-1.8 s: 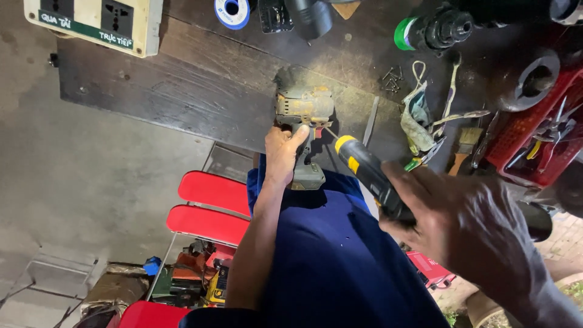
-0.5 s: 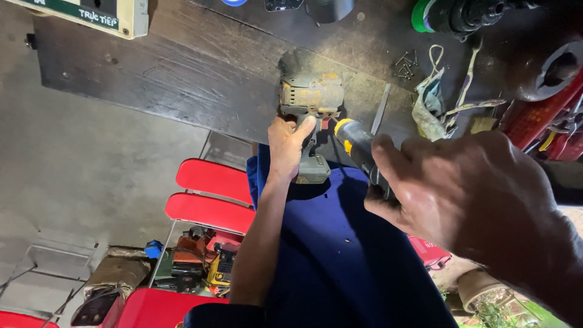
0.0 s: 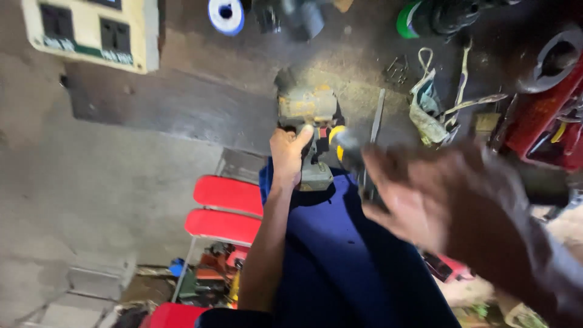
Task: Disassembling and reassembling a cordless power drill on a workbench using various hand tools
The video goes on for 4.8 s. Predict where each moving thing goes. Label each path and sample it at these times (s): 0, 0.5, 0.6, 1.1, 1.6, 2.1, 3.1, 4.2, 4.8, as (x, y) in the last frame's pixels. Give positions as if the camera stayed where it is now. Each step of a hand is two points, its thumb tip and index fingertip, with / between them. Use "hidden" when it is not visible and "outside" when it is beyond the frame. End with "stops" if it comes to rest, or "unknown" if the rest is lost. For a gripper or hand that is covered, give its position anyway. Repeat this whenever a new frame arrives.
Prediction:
yellow-grey cordless drill body: (309, 123) (287, 153) (287, 155) (297, 161) (290, 138) (292, 140) (290, 127) (290, 125) (311, 116)
black and yellow electric screwdriver: (353, 157) (440, 216) (429, 218) (421, 220) (413, 215) (396, 195) (343, 147) (345, 144) (375, 170)
left hand: (312, 128)/(291, 144) (278, 153)/(302, 146) (279, 156)/(302, 148) (294, 168)/(294, 179) (295, 147)/(289, 124) (293, 124)/(285, 109) (292, 131)/(283, 119) (288, 130)/(282, 117) (311, 124)/(293, 119)
right hand: (361, 205)/(370, 140) (448, 254)/(466, 222) (435, 250)/(450, 225) (424, 253)/(438, 225) (416, 249)/(433, 220) (403, 233)/(421, 198) (338, 187)/(372, 144) (354, 178)/(361, 138) (382, 212)/(399, 171)

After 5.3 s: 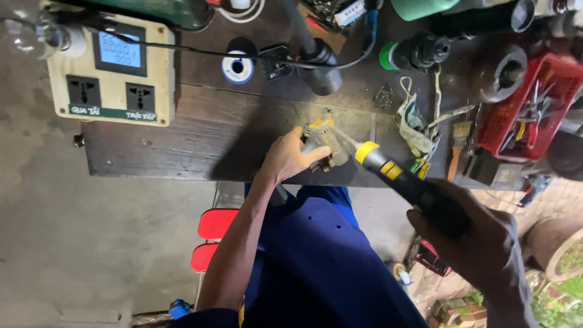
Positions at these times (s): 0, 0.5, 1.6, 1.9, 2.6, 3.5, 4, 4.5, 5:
black and yellow electric screwdriver: (403, 180) (429, 187) (479, 216) (465, 223) (414, 217) (376, 199) (372, 202) (374, 203) (371, 199)
left hand: (329, 151)/(308, 148) (321, 159)/(298, 140) (386, 120)/(385, 113) (390, 149)/(391, 147) (302, 145)/(304, 141) stops
right hand: (417, 218)/(432, 184) (435, 218)/(454, 199) (488, 239)/(491, 231) (480, 253)/(487, 236) (430, 248)/(437, 224) (388, 233)/(399, 201) (384, 235)/(396, 201) (387, 236)/(398, 204) (384, 230)/(394, 200)

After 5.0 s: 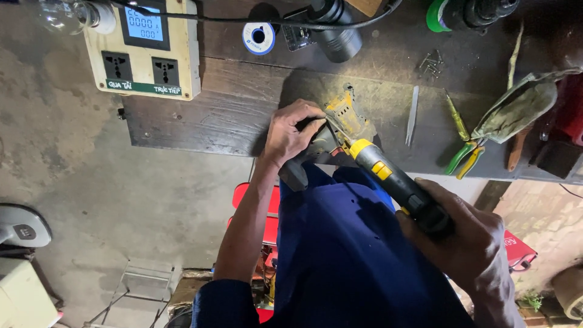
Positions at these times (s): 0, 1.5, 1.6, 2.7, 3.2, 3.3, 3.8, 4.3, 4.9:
yellow-grey cordless drill body: (337, 126) (333, 124) (333, 123) (333, 128) (353, 124) stops
black and yellow electric screwdriver: (392, 180) (355, 152) (357, 152) (455, 191) (503, 220) (504, 221) (527, 211) (521, 209) (491, 198)
left hand: (323, 119)/(324, 117) (325, 146)/(319, 143) (325, 146)/(319, 143) (327, 145)/(318, 127) (426, 83)/(428, 80) (432, 81)/(436, 76) (426, 86)/(433, 74) (415, 88)/(416, 83) (343, 92)/(344, 84)
right hand: (404, 216)/(418, 183) (361, 187)/(379, 152) (362, 183)/(374, 146) (474, 235)/(503, 189) (514, 254)/(528, 235) (514, 255)/(529, 236) (539, 241)/(551, 224) (533, 244)/(545, 222) (504, 233)/(517, 212)

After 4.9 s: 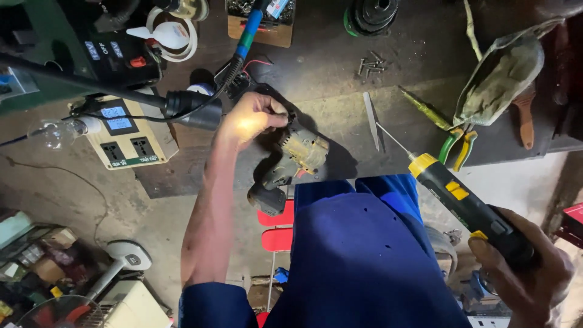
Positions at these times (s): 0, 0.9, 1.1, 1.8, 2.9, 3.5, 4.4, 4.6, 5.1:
yellow-grey cordless drill body: (296, 157) (293, 156) (293, 154) (298, 151) (292, 153) (290, 155) (287, 152) stops
black and yellow electric screwdriver: (460, 202) (412, 196) (403, 194) (355, 183) (339, 182) (333, 184) (272, 163) (276, 161) (269, 159)
left hand: (287, 123)/(282, 117) (283, 122)/(282, 117) (284, 120)/(279, 118) (293, 142)/(288, 121) (288, 143)/(289, 122) (285, 144)/(288, 122) (288, 144)/(281, 121) stops
right hand: (474, 243)/(495, 214) (427, 239)/(447, 204) (420, 235)/(439, 201) (373, 223)/(384, 185) (354, 219)/(361, 180) (351, 218)/(354, 183) (281, 204)/(299, 152) (283, 203)/(310, 157) (281, 211)/(290, 147)

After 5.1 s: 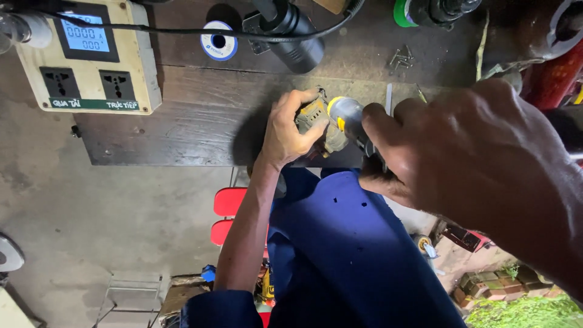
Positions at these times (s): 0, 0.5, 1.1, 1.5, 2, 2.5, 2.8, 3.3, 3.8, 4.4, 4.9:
yellow-grey cordless drill body: (321, 126) (321, 123) (319, 137) (319, 137) (319, 137) (319, 137) (316, 134) (322, 150) (349, 144) (354, 139) (358, 140)
black and yellow electric screwdriver: (355, 126) (357, 125) (501, 189) (483, 203) (498, 189) (485, 187) (447, 179) (438, 161) (446, 158) (451, 162) (461, 180)
left hand: (325, 122)/(316, 97) (322, 121)/(316, 96) (373, 126)/(378, 119) (408, 75)/(406, 72) (396, 77)/(401, 80) (394, 165)/(402, 148) (275, 156)/(275, 150) (326, 181)/(329, 182) (361, 166)/(363, 165) (379, 158)/(382, 153) (327, 145)/(325, 138)
right hand: (360, 185)/(388, 115) (361, 176)/(411, 127) (511, 229)/(541, 201) (495, 232)/(508, 215) (515, 220)/(523, 201) (502, 215)/(512, 197) (467, 209)/(476, 184) (457, 191)/(459, 165) (468, 188)/(466, 164) (474, 193)/(469, 168) (481, 216)/(489, 181)

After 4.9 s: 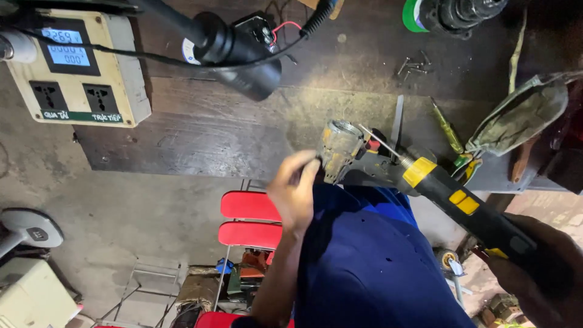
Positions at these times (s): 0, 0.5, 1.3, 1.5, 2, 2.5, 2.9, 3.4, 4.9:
yellow-grey cordless drill body: (353, 157) (353, 157) (351, 153) (350, 152) (350, 150) (347, 147) stops
black and yellow electric screwdriver: (472, 213) (466, 228) (402, 228) (402, 228) (399, 228) (349, 221) (358, 228) (401, 223) (353, 208)
left hand: (315, 162)/(314, 154) (324, 153)/(324, 149) (319, 163)/(318, 150) (320, 163)/(318, 151) (322, 163)/(317, 151) (320, 161)/(316, 151) (320, 158)/(318, 150) (314, 158)/(314, 160) (341, 174)/(313, 145)
right hand: (493, 261)/(507, 219) (485, 280)/(503, 238) (418, 271)/(438, 235) (420, 270)/(439, 235) (416, 272)/(436, 236) (354, 277)/(379, 214) (375, 273)/(377, 229) (423, 277)/(442, 226) (366, 253)/(378, 202)

